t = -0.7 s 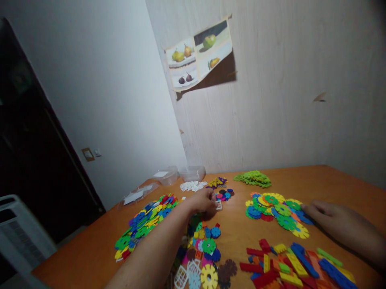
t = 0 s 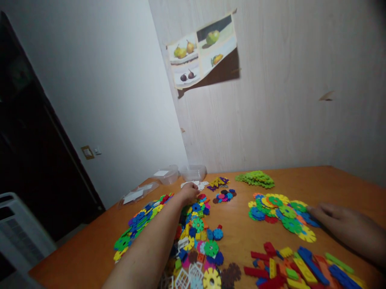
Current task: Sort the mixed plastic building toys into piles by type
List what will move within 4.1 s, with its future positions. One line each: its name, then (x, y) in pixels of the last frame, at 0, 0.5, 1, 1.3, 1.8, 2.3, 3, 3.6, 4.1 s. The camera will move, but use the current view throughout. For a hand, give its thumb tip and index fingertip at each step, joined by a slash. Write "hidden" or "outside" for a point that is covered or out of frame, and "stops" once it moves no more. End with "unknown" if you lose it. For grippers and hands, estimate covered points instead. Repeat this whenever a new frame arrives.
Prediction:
red snowflake disc: (202, 197) (206, 196) (209, 200) (208, 200) (233, 195) (255, 209) (255, 209) (255, 209) hidden
blue snowflake disc: hidden hidden hidden hidden hidden hidden (206, 199) (237, 201) (255, 209)
left hand: (202, 194)/(199, 193) (204, 204)/(205, 200) (206, 204)/(206, 198) (207, 201)/(206, 200) (231, 196)/(229, 197) (233, 196)/(231, 197) (205, 205)/(204, 204) (236, 200)/(231, 203) unknown

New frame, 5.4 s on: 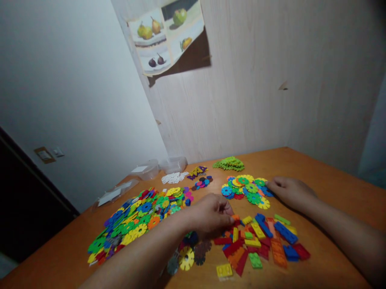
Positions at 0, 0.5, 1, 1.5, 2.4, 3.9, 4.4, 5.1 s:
small orange brick: hidden hidden (190, 187) (231, 212) hidden hidden hidden hidden
purple snowflake disc: hidden hidden hidden hidden hidden (184, 184) (215, 184) (231, 192)
left hand: (238, 224)/(229, 228) (190, 180)/(190, 181) (188, 189)/(189, 188) (229, 214)/(231, 213) (183, 193)/(184, 190) (186, 187)/(185, 187) (215, 183)/(213, 185) (189, 178)/(187, 181)

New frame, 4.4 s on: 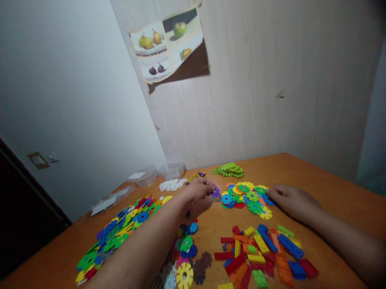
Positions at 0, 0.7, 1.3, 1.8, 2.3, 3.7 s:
purple snowflake disc: (215, 192) (231, 200) stops
white lattice window piece: hidden (156, 288) (156, 288) (156, 288) (156, 288) (168, 190)
left hand: (215, 191)/(213, 193) (189, 186)/(186, 189) (97, 216)/(99, 222) (75, 236)/(81, 239) (84, 215)/(90, 217) (98, 210)/(104, 214)

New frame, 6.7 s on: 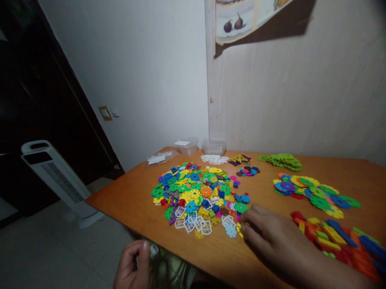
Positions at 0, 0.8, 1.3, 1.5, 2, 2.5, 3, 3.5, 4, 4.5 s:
small pale blue snowflake disc: (231, 230) (227, 222) (250, 170) (248, 169) stops
yellow snowflake disc: (240, 230) (240, 230) (240, 230) (240, 230) (240, 230) (242, 225) (239, 221) (296, 176) (297, 179) (297, 179)
left hand: (145, 236)/(144, 242) (178, 148)/(180, 154) (184, 149)/(185, 156) (185, 149)/(186, 157) (185, 149)/(184, 160) stops
right hand: (245, 227)/(244, 232) (232, 222)/(235, 229) (250, 171)/(257, 175) (247, 171)/(255, 172) (251, 187)/(256, 189) (245, 234)/(255, 228) (242, 228)/(253, 229) (301, 175)/(311, 181) (301, 176)/(313, 182) (241, 213)/(246, 210)

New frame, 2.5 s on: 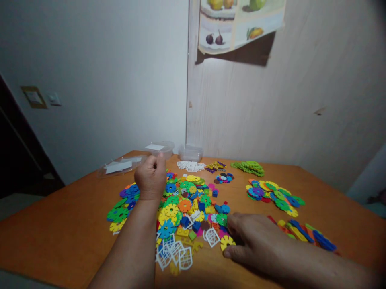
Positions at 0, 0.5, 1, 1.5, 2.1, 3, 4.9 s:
yellow snowflake disc: (227, 243) (224, 239) (266, 183) (267, 186) (267, 186) hidden hidden
white lattice square: hidden hidden hidden hidden hidden (226, 221) (206, 175)
left hand: (161, 156)/(158, 172) (161, 156)/(158, 172) (160, 156)/(157, 172) (160, 156)/(157, 172) (160, 156)/(158, 171) (160, 156)/(157, 171) (153, 156)/(152, 171)
right hand: (229, 253)/(238, 243) (227, 247)/(237, 245) (268, 181)/(275, 187) (268, 182)/(277, 187) (224, 227)/(228, 222) unknown

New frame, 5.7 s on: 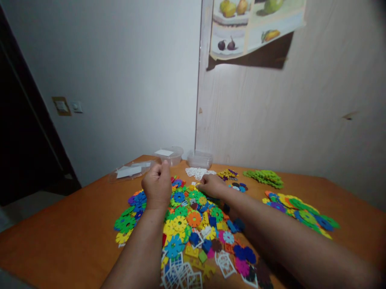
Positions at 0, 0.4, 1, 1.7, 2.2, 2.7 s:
yellow snowflake disc: (198, 187) (237, 187) (270, 201) hidden hidden hidden
yellow snowflake disc: hidden (203, 189) (203, 189) (203, 189) (197, 187) (238, 186)
right hand: (197, 188)/(203, 188) (235, 184)/(244, 187) (268, 197)/(279, 199) (237, 195)/(241, 196) (197, 191)/(202, 189) (239, 181)/(246, 186)

